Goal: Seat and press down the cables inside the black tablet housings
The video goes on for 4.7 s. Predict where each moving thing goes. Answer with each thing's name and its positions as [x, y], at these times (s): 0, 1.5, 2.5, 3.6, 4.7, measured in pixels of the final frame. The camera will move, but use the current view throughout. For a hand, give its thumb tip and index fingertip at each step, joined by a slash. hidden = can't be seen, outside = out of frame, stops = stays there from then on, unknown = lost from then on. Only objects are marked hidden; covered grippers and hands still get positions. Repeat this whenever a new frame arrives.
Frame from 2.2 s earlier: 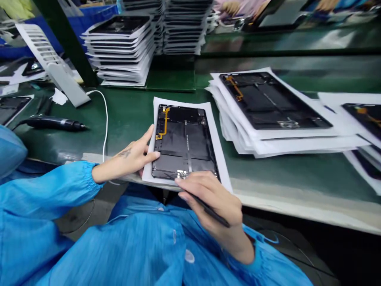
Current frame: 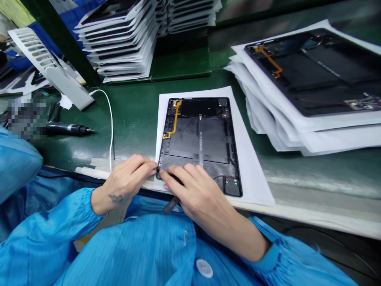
black tweezers: [171, 204] hidden hidden hidden [198, 235]
left hand: [151, 172]/[157, 168] [162, 181]/[171, 158] [162, 181]/[171, 160] [163, 181]/[171, 159] [148, 180]/[164, 171]
right hand: [170, 181]/[162, 173] [182, 175]/[166, 169] [171, 180]/[167, 179] [165, 180]/[172, 186] [174, 199]/[165, 187]

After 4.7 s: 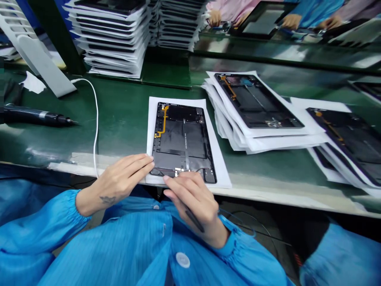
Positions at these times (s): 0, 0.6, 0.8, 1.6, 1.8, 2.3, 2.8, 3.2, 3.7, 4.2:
black tablet housing on white sheet: [182, 140] [182, 140] [182, 140] [182, 140] [182, 140] [182, 140] [182, 140] [181, 134] outside outside
black tweezers: [190, 214] [210, 204] [187, 168] [196, 177] [206, 178] [206, 191] [183, 193] [179, 179] [191, 180] [199, 185]
left hand: [142, 174]/[158, 164] [149, 175]/[161, 167] [155, 175]/[166, 165] [147, 175]/[156, 167] [152, 173]/[158, 166] [160, 176]/[167, 168] [151, 178]/[155, 181] [148, 120]/[158, 143] outside outside
right hand: [168, 189]/[161, 178] [186, 180]/[177, 173] [170, 164]/[164, 169] [175, 170]/[170, 173] [186, 173]/[180, 175] [185, 181]/[179, 181] [169, 185]/[173, 183] [179, 162]/[172, 170] [187, 168]/[180, 166] [194, 169]/[184, 168]

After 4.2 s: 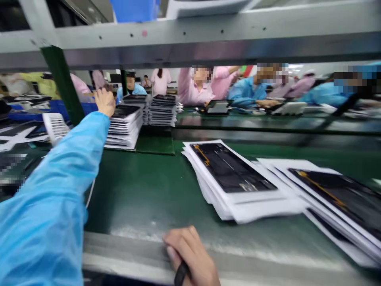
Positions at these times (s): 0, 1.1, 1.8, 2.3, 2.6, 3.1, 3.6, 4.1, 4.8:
black tablet housing on white sheet: [229, 166] [229, 166] [222, 167] [215, 166] [166, 201] [168, 212] stops
black tweezers: [181, 273] [234, 202] [232, 205] [271, 263] outside outside outside outside outside
left hand: [123, 97]/[116, 89] [160, 195]/[171, 192] [178, 197]/[186, 197] unknown
right hand: [175, 247]/[164, 245] [247, 194]/[234, 200] [240, 199]/[233, 204] [234, 202]/[221, 199] outside [161, 281]/[147, 271] [168, 274]/[155, 266] [171, 273]/[158, 265] [147, 255]/[139, 265]

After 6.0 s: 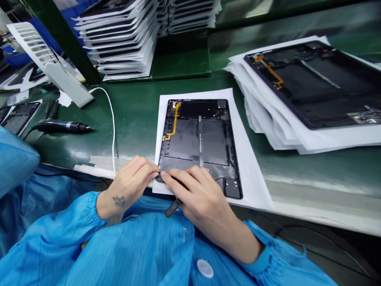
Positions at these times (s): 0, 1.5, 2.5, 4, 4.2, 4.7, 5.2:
black tweezers: [173, 207] hidden hidden [193, 221] [195, 232] [199, 235] [202, 187]
left hand: [156, 172]/[159, 174] [161, 182]/[168, 159] [162, 180]/[168, 159] [149, 180]/[161, 175] [148, 180]/[161, 174] [148, 181]/[163, 174] [160, 184]/[172, 171]
right hand: [174, 183]/[163, 174] [178, 178]/[163, 173] [165, 179]/[169, 183] [178, 195]/[171, 186] [179, 198]/[170, 188] [183, 195]/[170, 186] [180, 179]/[170, 179]

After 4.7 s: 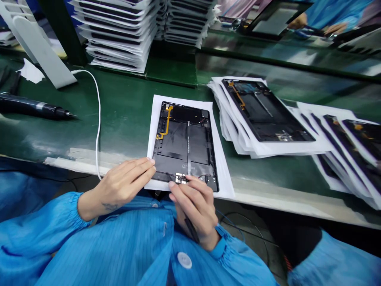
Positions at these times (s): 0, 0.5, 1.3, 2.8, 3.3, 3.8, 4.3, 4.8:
black tablet housing on white sheet: [185, 143] [185, 143] [185, 143] [185, 138] outside outside outside outside
black tweezers: [189, 224] [196, 181] [192, 186] [174, 186] [182, 179] [186, 186] [280, 151] [277, 162]
left hand: [141, 176]/[157, 170] [154, 180]/[165, 168] [145, 180]/[156, 170] [149, 126]/[153, 144] outside outside [174, 130]/[194, 129] [168, 142]/[185, 143]
right hand: [172, 190]/[165, 181] [175, 174]/[167, 174] [172, 175]/[164, 178] [175, 169]/[166, 174] [178, 166]/[170, 166] [180, 172]/[173, 173] [295, 144]/[262, 137] [291, 157]/[271, 155]

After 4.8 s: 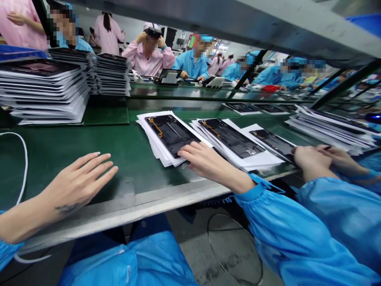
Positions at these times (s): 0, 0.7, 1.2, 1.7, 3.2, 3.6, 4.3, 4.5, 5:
black tablet housing on white sheet: [173, 134] [151, 150] [127, 175] stops
black tweezers: [185, 164] [204, 197] [132, 230] [136, 233] [107, 244] [105, 243] hidden hidden hidden
left hand: [101, 177]/[118, 173] [139, 153]/[139, 147] [94, 188]/[100, 175] [96, 207]/[99, 210] [83, 220]/[92, 211] [83, 232]/[94, 217] [95, 222]/[101, 193] stops
right hand: [189, 158]/[181, 161] [190, 192]/[164, 173] [119, 223]/[107, 221] [124, 215]/[111, 210] [102, 220]/[96, 215] [89, 247]/[95, 211] [109, 209]/[96, 211] [110, 209]/[96, 211] [100, 217]/[103, 221]

